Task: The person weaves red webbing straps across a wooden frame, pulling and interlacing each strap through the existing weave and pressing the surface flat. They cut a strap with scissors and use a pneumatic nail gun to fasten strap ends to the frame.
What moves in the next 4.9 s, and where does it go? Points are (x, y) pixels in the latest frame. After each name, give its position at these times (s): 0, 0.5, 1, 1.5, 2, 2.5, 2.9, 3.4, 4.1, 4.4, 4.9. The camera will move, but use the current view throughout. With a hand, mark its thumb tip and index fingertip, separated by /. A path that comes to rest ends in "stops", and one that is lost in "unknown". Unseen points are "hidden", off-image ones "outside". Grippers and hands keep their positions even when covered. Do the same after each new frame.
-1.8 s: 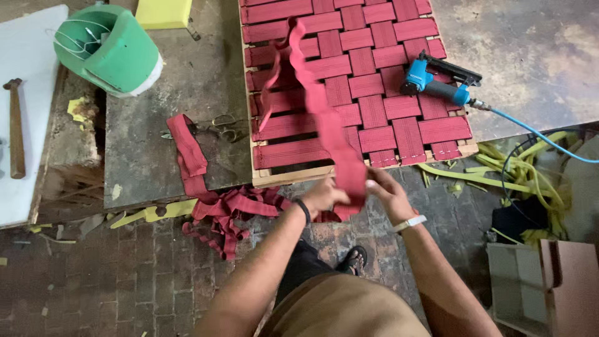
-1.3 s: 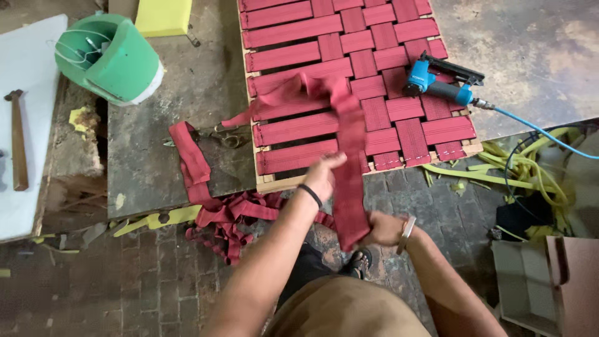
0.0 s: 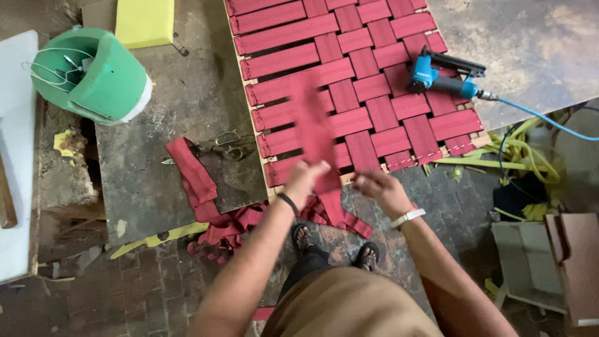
red webbing strap: (321, 154) (334, 172) (356, 181) (356, 179) (362, 184) (346, 156) (339, 117) (334, 146) (325, 104) (324, 116) (317, 87)
left hand: (326, 167)/(327, 167) (322, 151)/(318, 150) (334, 146)/(333, 142) (345, 133)/(339, 144) (360, 159)/(353, 163) (342, 156)/(344, 151) (335, 113)/(336, 103) (319, 109)/(325, 113) (308, 50)/(311, 49) (299, 66)/(309, 64) (296, 27)/(297, 29)
right hand: (361, 184)/(358, 180) (353, 188)/(351, 176) (366, 178)/(366, 171) (359, 165)/(364, 158) (364, 171)/(377, 166) (341, 165)/(343, 147) (317, 151)/(332, 117) (312, 146)/(329, 125) (300, 91)/(313, 64) (296, 88)/(310, 72) (303, 69)/(305, 51)

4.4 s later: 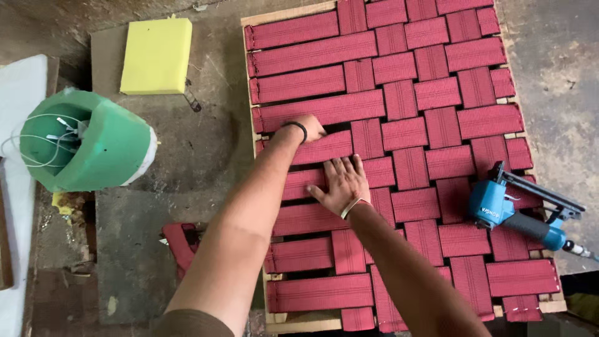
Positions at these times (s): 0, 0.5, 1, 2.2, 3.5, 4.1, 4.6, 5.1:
red webbing strap: (342, 201) (335, 180) (335, 182) (327, 125) (324, 123) (324, 126) stops
blue pneumatic nail gun: (519, 212) (519, 212) (519, 212) hidden hidden hidden (511, 202) (464, 159)
left hand: (321, 137)/(332, 134) (321, 104)/(321, 104) (317, 78)/(316, 78) (315, 30)/(311, 31) (313, 26)/(311, 18) (315, 30)/(313, 25) (314, 15)/(313, 12) (314, 16)/(315, 14)
right hand: (309, 188)/(330, 160) (320, 165)/(327, 140) (305, 127)/(323, 96) (293, 77)/(313, 44) (328, 33)/(324, 22) (326, 61)/(333, 42) (468, 212)/(476, 213) (447, 186)/(460, 192)

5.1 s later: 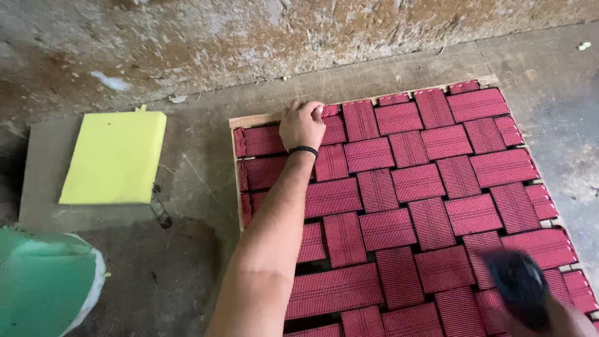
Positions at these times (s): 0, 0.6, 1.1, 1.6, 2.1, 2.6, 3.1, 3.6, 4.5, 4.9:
red webbing strap: (344, 239) (346, 239) (346, 238) outside stops
blue pneumatic nail gun: (519, 286) (354, 107) (346, 110) (330, 112) (442, 175) (442, 174) (465, 211) stops
left hand: (318, 108)/(319, 106) (321, 106)/(321, 106) (303, 109)/(302, 97) (284, 109)/(282, 102) (300, 109)/(292, 102) (374, 263)/(355, 223) outside outside outside outside
right hand: (493, 308)/(511, 316) (346, 116)/(354, 123) (341, 116)/(348, 123) (326, 119)/(336, 126) (422, 197)/(440, 163) (410, 190)/(430, 156) (396, 331)/(408, 288) outside outside outside

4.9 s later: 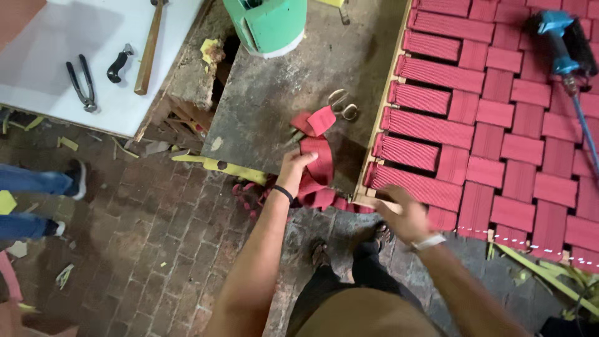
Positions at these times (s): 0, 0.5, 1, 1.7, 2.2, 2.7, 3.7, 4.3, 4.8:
red webbing strap: (316, 159) (351, 180) (445, 189) (394, 168) (421, 194) (427, 221) (409, 201) (405, 212) (407, 219)
left hand: (313, 158)/(317, 154) (342, 227)/(350, 222) (360, 259)/(348, 242) (391, 230)/(393, 221) (390, 187)/(404, 198) (399, 252)/(404, 245) (405, 154)/(406, 154) (401, 170)/(404, 173) (402, 175)/(402, 181)
right hand: (376, 204)/(383, 188) (370, 116)/(361, 114) (495, 150)/(528, 137) (431, 185)/(445, 177) (395, 258)/(389, 245) (434, 216)/(448, 205) (398, 193)/(410, 179) (401, 208)/(412, 197) (401, 212)/(414, 203)

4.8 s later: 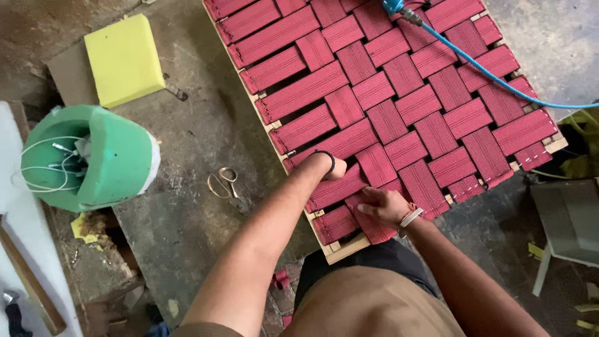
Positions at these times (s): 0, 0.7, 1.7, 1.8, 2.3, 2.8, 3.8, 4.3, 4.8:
red webbing strap: (370, 217) (336, 157) (330, 154) (332, 157) (335, 164) (306, 107) stops
left hand: (337, 173)/(342, 174) (323, 131)/(325, 133) (288, 82)/(289, 83) (290, 71)/(289, 70) (281, 68)/(278, 69) (261, 28)/(264, 26) (244, 1)/(244, 4) outside outside
right hand: (361, 209)/(365, 188) (343, 191)/(341, 162) (310, 134)/(312, 107) (289, 123)/(293, 83) (277, 106)/(290, 76) (278, 82)/(279, 50) (281, 27)/(275, 21) stops

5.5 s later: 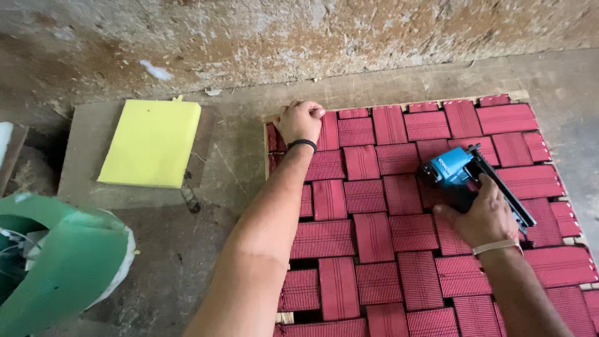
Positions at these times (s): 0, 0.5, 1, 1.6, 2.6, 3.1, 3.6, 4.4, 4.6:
red webbing strap: (373, 237) (373, 237) (373, 237) (373, 237) (373, 237) (373, 237) (373, 237) outside (360, 334)
red webbing strap: (338, 281) (344, 284) (349, 286) (333, 294) stops
blue pneumatic nail gun: (471, 185) (370, 124) (356, 115) (328, 116) (471, 191) (471, 211) hidden hidden hidden
left hand: (321, 112)/(319, 112) (322, 112)/(323, 112) (312, 112)/(314, 96) (294, 111)/(295, 98) (352, 244)/(341, 209) outside outside outside outside
right hand: (440, 209)/(487, 174) (364, 132)/(368, 140) (350, 119)/(354, 126) (325, 126)/(332, 134) (410, 219)/(456, 174) outside outside outside outside

